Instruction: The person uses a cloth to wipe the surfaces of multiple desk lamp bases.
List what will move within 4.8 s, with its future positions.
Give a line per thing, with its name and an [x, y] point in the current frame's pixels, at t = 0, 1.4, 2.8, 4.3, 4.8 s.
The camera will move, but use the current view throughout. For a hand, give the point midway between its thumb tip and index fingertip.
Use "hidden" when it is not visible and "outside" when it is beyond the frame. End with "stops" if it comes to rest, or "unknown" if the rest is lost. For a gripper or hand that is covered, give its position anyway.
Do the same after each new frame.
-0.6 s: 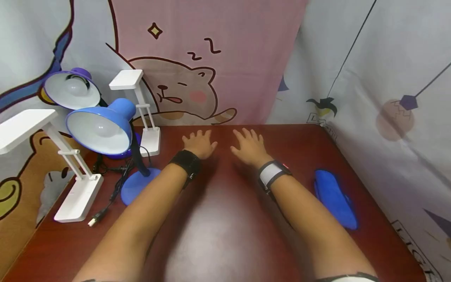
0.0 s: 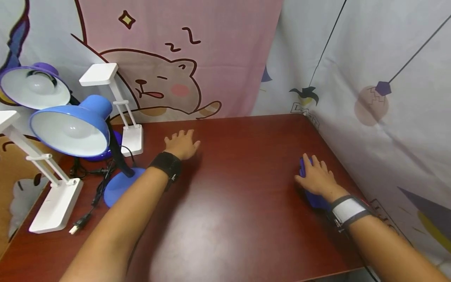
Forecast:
blue cloth: [312, 186] [284, 166] [223, 160] [224, 168] [231, 156]
light blue gooseneck desk lamp: [106, 149] [108, 148] [219, 132] [217, 126] [217, 126]
left hand: [194, 136] [120, 177] [211, 154] [205, 150] [204, 150]
right hand: [300, 165] [286, 168] [226, 161] [222, 169] [232, 156]

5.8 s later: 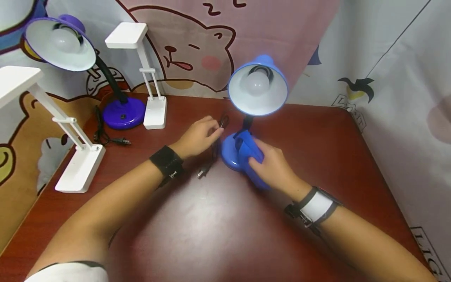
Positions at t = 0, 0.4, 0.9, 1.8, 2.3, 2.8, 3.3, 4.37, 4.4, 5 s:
blue cloth: [252, 159] [225, 144] [222, 122] [230, 151] [195, 116] [191, 113] [208, 119] [211, 119] [213, 118] [244, 125]
light blue gooseneck desk lamp: [250, 115] [250, 115] [250, 115] [250, 115] [250, 115] [250, 115] [270, 113] [362, 90] stops
left hand: [222, 135] [225, 140] [219, 121] [232, 147] [189, 110] [182, 105] [198, 114] [203, 113] [204, 113] [237, 124]
right hand: [248, 148] [229, 130] [240, 148] [241, 155] [216, 148] [202, 141] [229, 157] [288, 117] [288, 117] [241, 118]

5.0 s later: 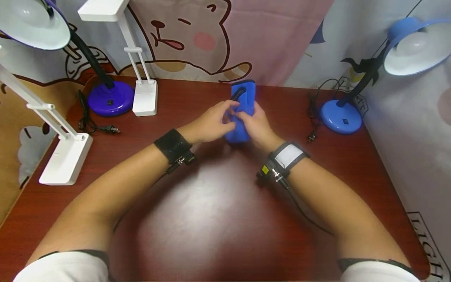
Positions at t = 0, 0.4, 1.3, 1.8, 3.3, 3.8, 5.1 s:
blue cloth: [241, 112] [269, 113] [273, 119] [240, 122] [243, 159] [244, 161] [251, 137]
white folding desk lamp: [134, 54] [134, 54] [231, 93] [235, 96] [239, 94] stops
left hand: [234, 111] [157, 92] [235, 144] [222, 121] [225, 123] stops
right hand: [238, 105] [273, 107] [279, 111] [249, 124] [236, 165] [237, 166] [250, 124]

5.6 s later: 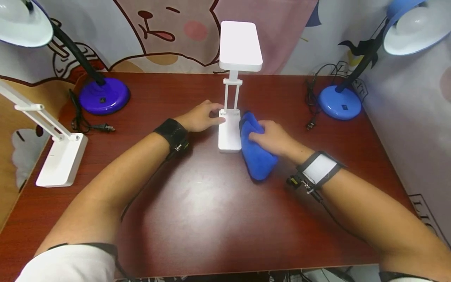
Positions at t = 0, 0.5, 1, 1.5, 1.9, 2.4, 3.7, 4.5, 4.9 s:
blue cloth: [256, 149] [226, 128] [208, 109] [215, 125] [215, 124] [201, 111] [221, 103] [195, 99] [199, 100]
white folding desk lamp: [233, 85] [233, 85] [233, 85] [233, 85] [233, 85] [233, 85] [233, 85] [294, 57] [306, 51]
left hand: [223, 113] [218, 110] [203, 100] [216, 117] [216, 117] [197, 106] [218, 95] [189, 89] [191, 90]
right hand: [249, 135] [223, 111] [221, 110] [225, 136] [226, 136] [227, 136] [228, 136] [275, 107] [283, 98]

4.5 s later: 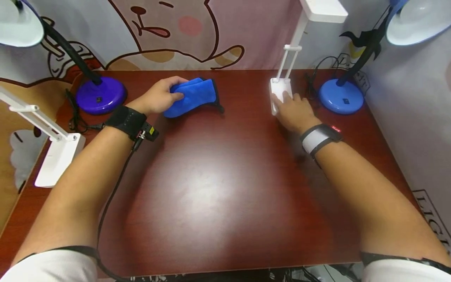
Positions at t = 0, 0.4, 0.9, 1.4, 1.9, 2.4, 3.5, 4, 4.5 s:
blue cloth: [192, 96] [195, 97] [220, 91] [230, 98] [241, 101] [244, 104] [252, 102] [229, 121] [228, 141]
white folding desk lamp: [292, 51] [304, 44] stops
purple gooseneck desk lamp: [62, 43] [62, 43] [62, 43] [62, 43] [62, 43] hidden [226, 81] stops
left hand: [185, 86] [187, 87] [212, 82] [220, 99] [94, 83] unknown
right hand: [274, 103] [282, 93] [218, 92] [226, 94] [242, 97] [245, 101] [258, 104] [234, 124] [229, 142]

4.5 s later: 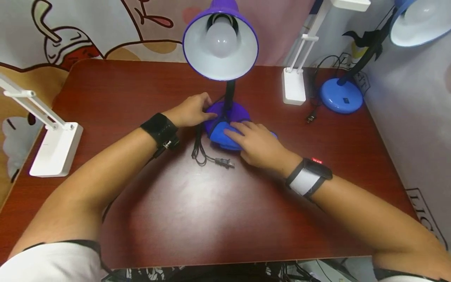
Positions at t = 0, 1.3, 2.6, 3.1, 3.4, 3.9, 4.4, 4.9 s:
blue cloth: [231, 136] [249, 124] [238, 131] [213, 112] [193, 88] [212, 115] [216, 118] [170, 93]
left hand: [211, 110] [211, 110] [203, 97] [214, 100] [196, 77] [211, 110] [213, 116] [165, 83]
right hand: [231, 137] [246, 118] [234, 115] [222, 99] [227, 110] [230, 129] [230, 130] [202, 135]

